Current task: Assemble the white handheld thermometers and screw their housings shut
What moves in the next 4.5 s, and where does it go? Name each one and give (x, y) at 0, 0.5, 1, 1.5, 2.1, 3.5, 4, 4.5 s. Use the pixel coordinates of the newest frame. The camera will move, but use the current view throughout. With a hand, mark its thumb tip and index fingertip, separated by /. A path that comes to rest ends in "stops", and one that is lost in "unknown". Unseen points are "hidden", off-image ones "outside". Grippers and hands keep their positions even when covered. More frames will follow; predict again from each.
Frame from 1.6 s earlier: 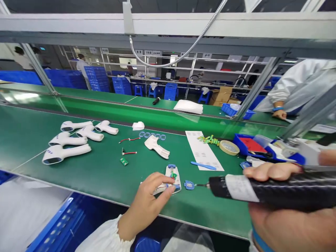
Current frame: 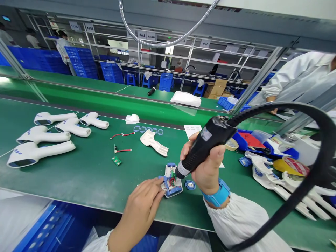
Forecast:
black electric screwdriver: (204, 146) (203, 146) (292, 158) (209, 156) (205, 152) hidden hidden outside
white thermometer housing half: (169, 185) (168, 186) (173, 186) (173, 186) (162, 186) hidden hidden (166, 188)
left hand: (162, 193)/(165, 192) (159, 189)/(162, 189) (172, 178)/(164, 188) (146, 169)/(148, 178) (156, 184)/(158, 181) unknown

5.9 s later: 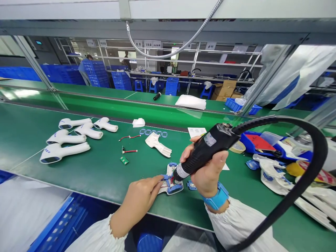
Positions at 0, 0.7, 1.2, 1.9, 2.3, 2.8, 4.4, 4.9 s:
black electric screwdriver: (205, 150) (201, 150) (203, 150) outside outside (305, 221) (262, 194) (262, 194)
white thermometer housing half: (168, 185) (168, 185) (168, 185) hidden hidden (168, 178) stops
left hand: (160, 182)/(164, 177) (160, 182)/(163, 177) (160, 182)/(163, 177) (198, 168)/(195, 178) (242, 120)/(243, 130) (219, 151)/(213, 146) unknown

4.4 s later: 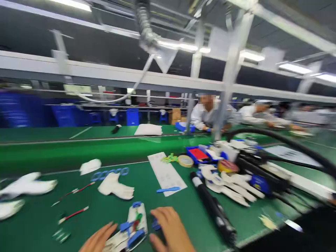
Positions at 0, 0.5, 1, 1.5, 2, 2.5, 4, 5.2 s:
white thermometer housing half: (126, 235) (126, 235) (126, 235) (120, 245) (99, 229) (103, 234) (119, 242) (111, 209)
circuit board assembly with wires and blue end pieces: (136, 223) (136, 223) (136, 223) (132, 227) (120, 217) (108, 206) (134, 217) hidden
small blue plastic trigger: (125, 227) (125, 227) (125, 227) (120, 236) (111, 228) (101, 219) (124, 228) hidden

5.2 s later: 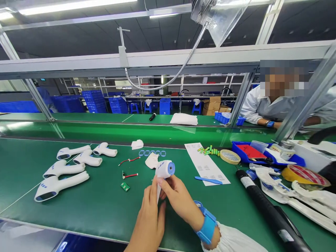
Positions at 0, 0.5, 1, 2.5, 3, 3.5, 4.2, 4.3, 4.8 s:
white thermometer housing half: (161, 179) (142, 199) (141, 198) (141, 195) (144, 188) (145, 189) (143, 212) (144, 209) (138, 210)
circuit board assembly with wires and blue end pieces: hidden (147, 194) (142, 195) (136, 194) (133, 189) (135, 190) (143, 192) (144, 189) (145, 198)
small blue plastic trigger: hidden hidden hidden (155, 185) (152, 159) stops
left hand: (160, 200)/(155, 177) (149, 198)/(139, 182) (146, 198)/(136, 184) (143, 197)/(140, 182) (139, 195)/(138, 183) (139, 195)/(137, 182) (140, 210)/(141, 181) (142, 204)/(143, 181) (146, 194)/(151, 177)
right hand: (159, 178)/(156, 179) (154, 202)/(147, 192) (151, 202)/(142, 198) (156, 184)/(150, 181) (150, 161)/(148, 160) (153, 165)/(149, 162) (147, 191)/(148, 193) (149, 191)/(152, 192) (143, 189)/(137, 190)

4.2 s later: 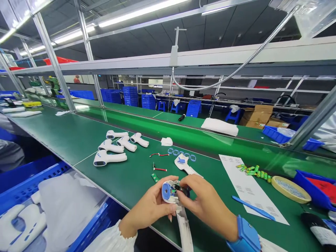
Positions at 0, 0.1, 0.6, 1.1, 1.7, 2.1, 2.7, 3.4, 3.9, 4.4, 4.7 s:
white thermometer housing half: (178, 209) (179, 206) (172, 205) (178, 203) (177, 200) (177, 199) (180, 206) (158, 193) (163, 174) (154, 157) (150, 169)
circuit board assembly with wires and blue end pieces: (177, 189) (179, 187) (182, 196) (188, 196) (189, 197) (189, 196) (188, 192) (182, 186) (172, 173) (171, 168) (171, 168)
left hand: (178, 206)/(176, 178) (179, 201)/(178, 179) (182, 193)/(185, 177) (182, 204)/(187, 181) (183, 195)/(184, 176) (184, 192)/(181, 172) (187, 195)/(186, 174) (173, 180)/(178, 167) (171, 162)/(172, 154) (164, 147)/(166, 139) (160, 158)/(161, 144)
right hand: (181, 190)/(182, 192) (184, 190)/(187, 193) (180, 187)/(174, 185) (185, 188)/(181, 189) (183, 188)/(183, 184) (187, 185)/(187, 185) (183, 183)/(183, 182) (192, 174)/(194, 177) (184, 170)/(186, 174) (182, 174)/(185, 178) (188, 175)/(189, 177)

